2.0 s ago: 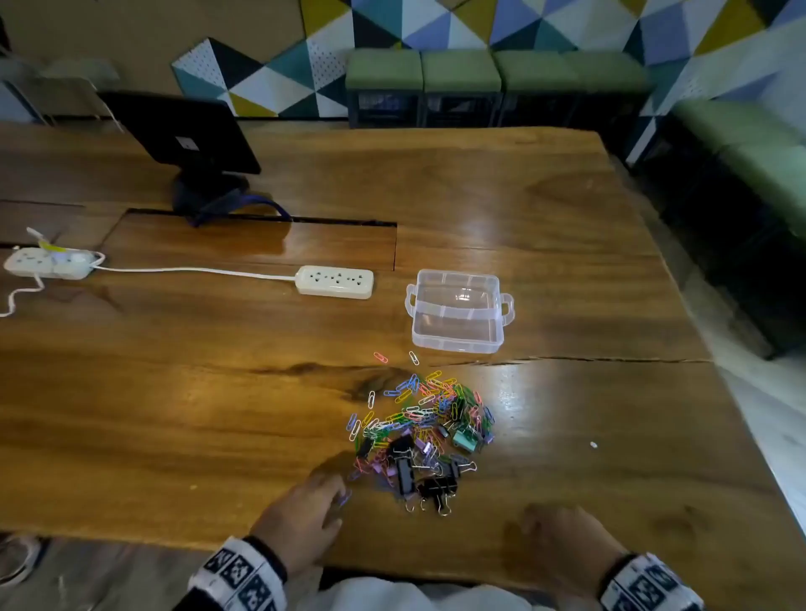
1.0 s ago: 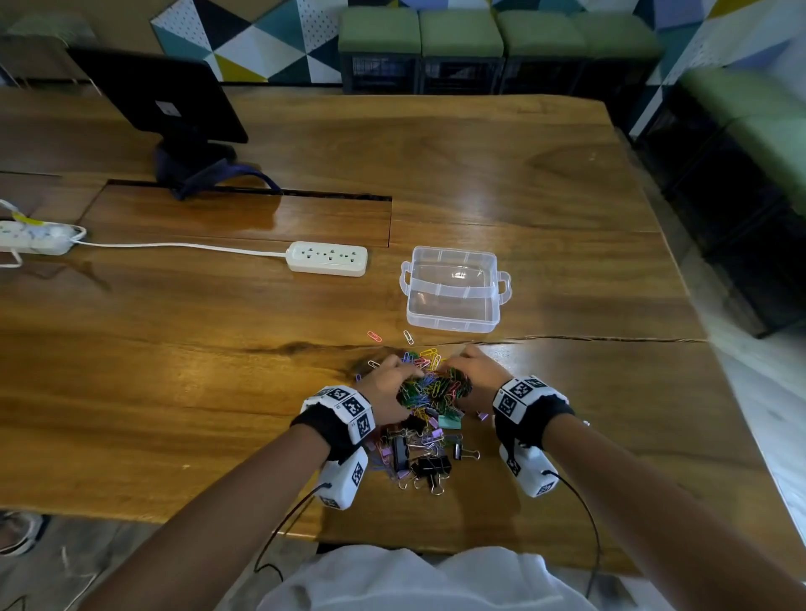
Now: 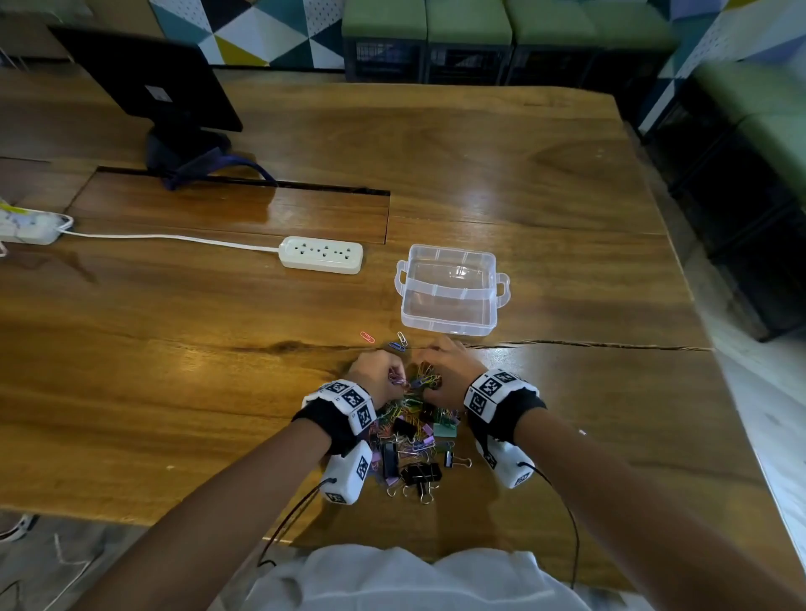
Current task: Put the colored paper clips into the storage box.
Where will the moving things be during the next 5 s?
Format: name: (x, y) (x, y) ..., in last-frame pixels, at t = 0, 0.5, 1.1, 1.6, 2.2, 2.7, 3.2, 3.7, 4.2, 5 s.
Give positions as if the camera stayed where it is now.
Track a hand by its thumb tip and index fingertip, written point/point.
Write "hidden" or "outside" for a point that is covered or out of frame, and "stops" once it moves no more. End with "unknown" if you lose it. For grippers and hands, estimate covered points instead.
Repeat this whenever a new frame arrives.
pile of colored paper clips and binder clips: (416, 426) (410, 421) (410, 421) (410, 421) (410, 421) (410, 421) (425, 425) (430, 423) (430, 443) (418, 439)
bunch of colored paper clips: (397, 375) (398, 350) (445, 261) (440, 278) stops
bunch of colored paper clips: hidden hidden hidden hidden hidden hidden hidden hidden (423, 407) (427, 307)
bunch of colored paper clips: hidden hidden hidden hidden hidden hidden hidden hidden (448, 402) (461, 386)
left hand: (401, 387)/(403, 383) (403, 349)/(405, 344) (448, 253)/(447, 252) (433, 260)/(442, 258) (425, 313)/(437, 309) (384, 379)/(382, 332) (391, 388)/(397, 356) (430, 425)/(428, 378) (415, 407)/(427, 395) (427, 314)/(425, 301)
right hand: (421, 395)/(412, 360) (414, 414)/(402, 388) (428, 402)/(412, 392) (430, 398)/(417, 391) (448, 383)/(441, 364) (483, 380)/(476, 364) (494, 391)/(476, 372) (434, 430)/(434, 385) (447, 419)/(441, 402) (462, 399)/(457, 387)

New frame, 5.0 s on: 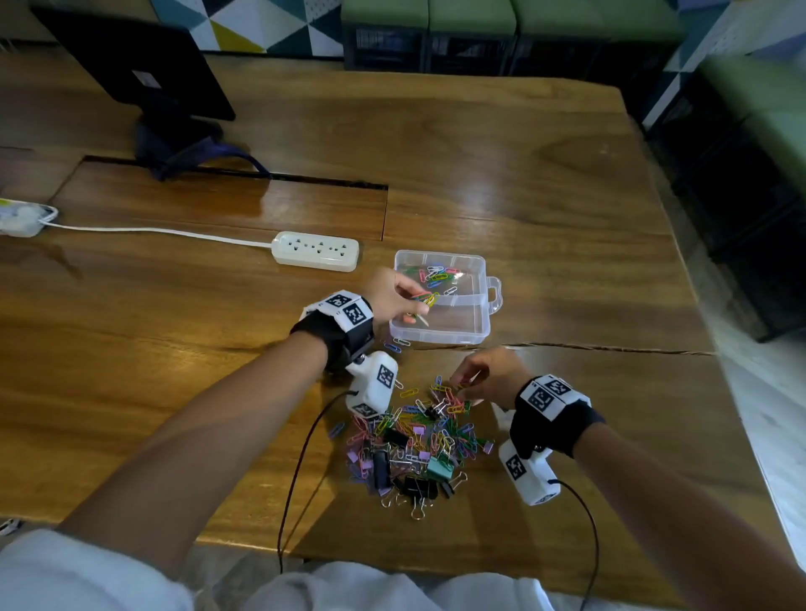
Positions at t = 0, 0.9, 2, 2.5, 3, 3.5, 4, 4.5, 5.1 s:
pile of colored paper clips and binder clips: (413, 443) (413, 443) (413, 443) (413, 443) (413, 443) (413, 443) (418, 433) (430, 439) (429, 444)
bunch of colored paper clips: (424, 304) (436, 274) hidden hidden hidden hidden hidden hidden hidden
bunch of colored paper clips: (458, 385) (459, 271) hidden hidden hidden hidden hidden hidden hidden
left hand: (424, 311)/(422, 297) (415, 274)/(427, 269) (380, 341)/(395, 306) (388, 374)/(388, 315) (389, 368)/(409, 343) (372, 362)/(364, 320) (417, 397)/(418, 332) (432, 441)/(427, 389) (417, 382)/(422, 379)
right hand: (459, 399)/(454, 387) (459, 275)/(463, 263) (477, 351)/(462, 354) (457, 399)/(437, 379) (451, 362)/(426, 347) (457, 368)/(436, 362) (447, 433)/(434, 371) (441, 444)/(432, 399) (442, 435)/(443, 392)

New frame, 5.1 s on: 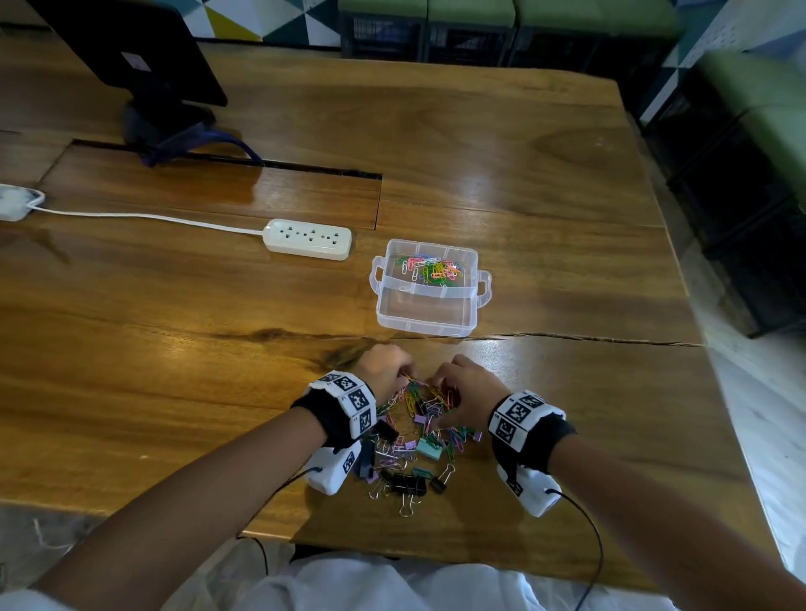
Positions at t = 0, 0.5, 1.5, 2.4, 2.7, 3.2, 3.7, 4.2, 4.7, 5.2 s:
bunch of pink and orange paper clips: (411, 382) (411, 328) (419, 266) hidden hidden hidden hidden hidden hidden hidden
pinch of colored paper clips: hidden hidden hidden (448, 401) (457, 349) (459, 256) hidden hidden hidden hidden
pinch of yellow paper clips: hidden hidden hidden hidden hidden hidden hidden hidden (414, 392) (405, 374)
pinch of colored paper clips: hidden hidden hidden hidden hidden hidden hidden hidden (444, 387) (446, 359)
left hand: (407, 375)/(413, 372) (413, 324)/(415, 318) (405, 262)/(420, 247) (411, 348)/(421, 347) (400, 407)/(402, 378) (401, 392)/(406, 380) (403, 391)/(404, 380) (400, 389)/(403, 384) (394, 393)/(399, 382) (398, 382)/(399, 373)
right hand: (431, 427)/(433, 385) (433, 415)/(431, 405) (443, 424)/(431, 398) (446, 403)/(443, 394) (453, 355)/(456, 349) (461, 254)/(459, 246) (464, 277)/(447, 276) (443, 397)/(434, 376) (445, 394)/(440, 397) (443, 368)/(439, 372)

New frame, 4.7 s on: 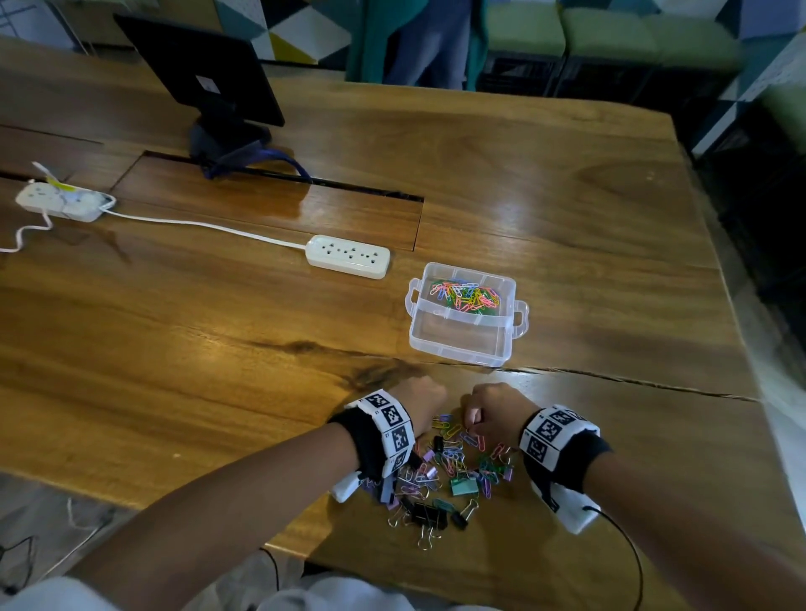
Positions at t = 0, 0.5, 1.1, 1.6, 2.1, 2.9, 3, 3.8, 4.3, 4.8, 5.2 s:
pile of colored paper clips and binder clips: (447, 472) (447, 472) (447, 472) (447, 472) (447, 472) (431, 469) stops
pinch of yellow paper clips: (441, 420) (433, 399) (442, 323) (452, 281) hidden hidden hidden hidden hidden hidden hidden
pinch of colored paper clips: (472, 417) (477, 389) (485, 297) hidden hidden hidden hidden hidden hidden hidden hidden
pinch of colored paper clips: hidden hidden hidden hidden hidden hidden hidden (412, 432) (414, 413) (433, 341) (455, 288)
left hand: (421, 418)/(426, 407) (426, 407)/(427, 398) (438, 332)/(438, 326) (445, 285)/(450, 285) (435, 291)/(453, 271) (403, 445)/(415, 407) (407, 440)/(417, 406) (416, 434)/(411, 427) (420, 412)/(420, 407) (443, 336)/(443, 332) (457, 283)/(456, 281)
right hand: (473, 425)/(467, 427) (473, 397)/(469, 402) (504, 298)/(484, 293) (492, 349)/(484, 332) (492, 349)/(481, 333) (461, 456)/(443, 404) (456, 454)/(437, 406) (454, 435)/(453, 427) (467, 447)/(454, 416) (462, 439)/(459, 431) (464, 439)/(458, 426)

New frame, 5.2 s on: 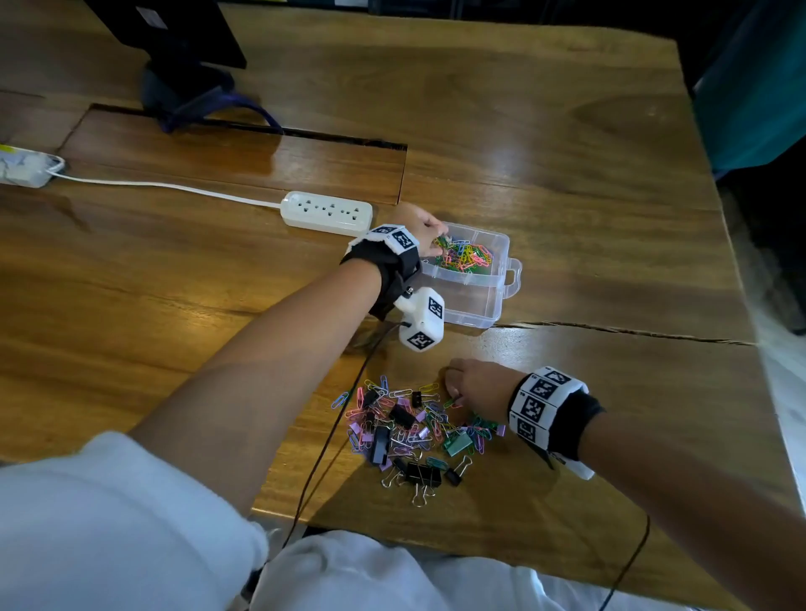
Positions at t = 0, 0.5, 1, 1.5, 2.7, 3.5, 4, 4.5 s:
pinch of green paper clips: hidden (452, 397) (458, 384) (485, 251) hidden hidden hidden hidden
pinch of blue and white paper clips: hidden hidden hidden hidden (385, 387) (390, 382) (399, 384) (406, 387)
left hand: (444, 237)/(443, 235) (433, 249)/(447, 237) (390, 384)/(406, 379) (383, 401)/(394, 382) (379, 386)/(386, 370) (385, 390)/(397, 371) (389, 394)/(412, 372) (403, 387)/(408, 380)
right hand: (456, 398)/(450, 385) (456, 394)/(450, 387) (468, 376)/(459, 378) (487, 251)/(489, 253) (483, 321)/(463, 304) (469, 408)/(456, 384) (469, 409)/(448, 385) (459, 402)/(458, 394)

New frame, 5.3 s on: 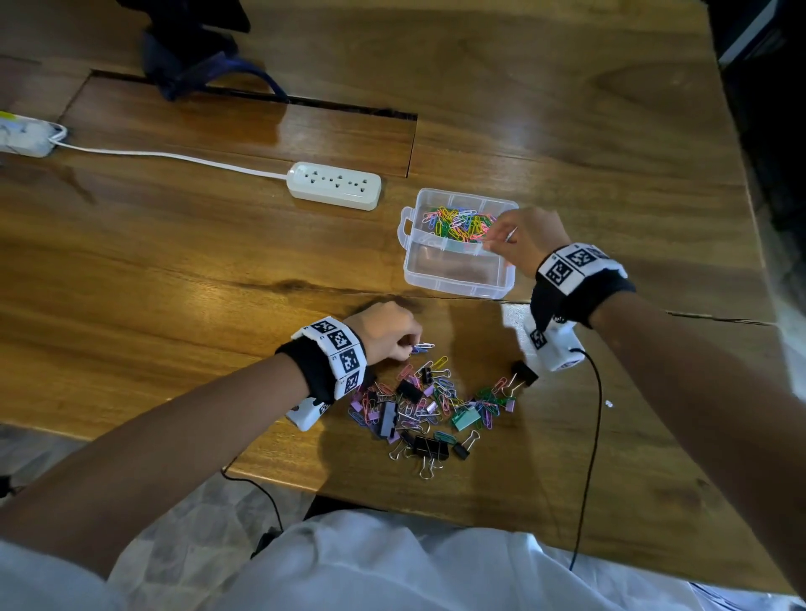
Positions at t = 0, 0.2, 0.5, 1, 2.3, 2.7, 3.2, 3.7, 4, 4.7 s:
pinch of blue and white paper clips: (422, 348) (424, 344) (434, 321) (464, 206) hidden hidden hidden hidden hidden hidden
left hand: (414, 343)/(414, 342) (415, 342)/(415, 343) (425, 319)/(425, 317) (456, 209)/(454, 209) (415, 372)/(415, 348) (414, 373)/(418, 361) (426, 367)/(428, 353) (431, 361)/(432, 351) (419, 355)/(424, 348) (412, 336)/(429, 326)
right hand: (486, 241)/(487, 240) (496, 217)/(489, 218) (508, 225)/(491, 230) (486, 287)/(478, 278) (446, 368)/(435, 358) (449, 372)/(449, 373) (458, 378)/(458, 370) (437, 399)/(440, 377) (447, 392)/(443, 386) (451, 401)/(446, 388)

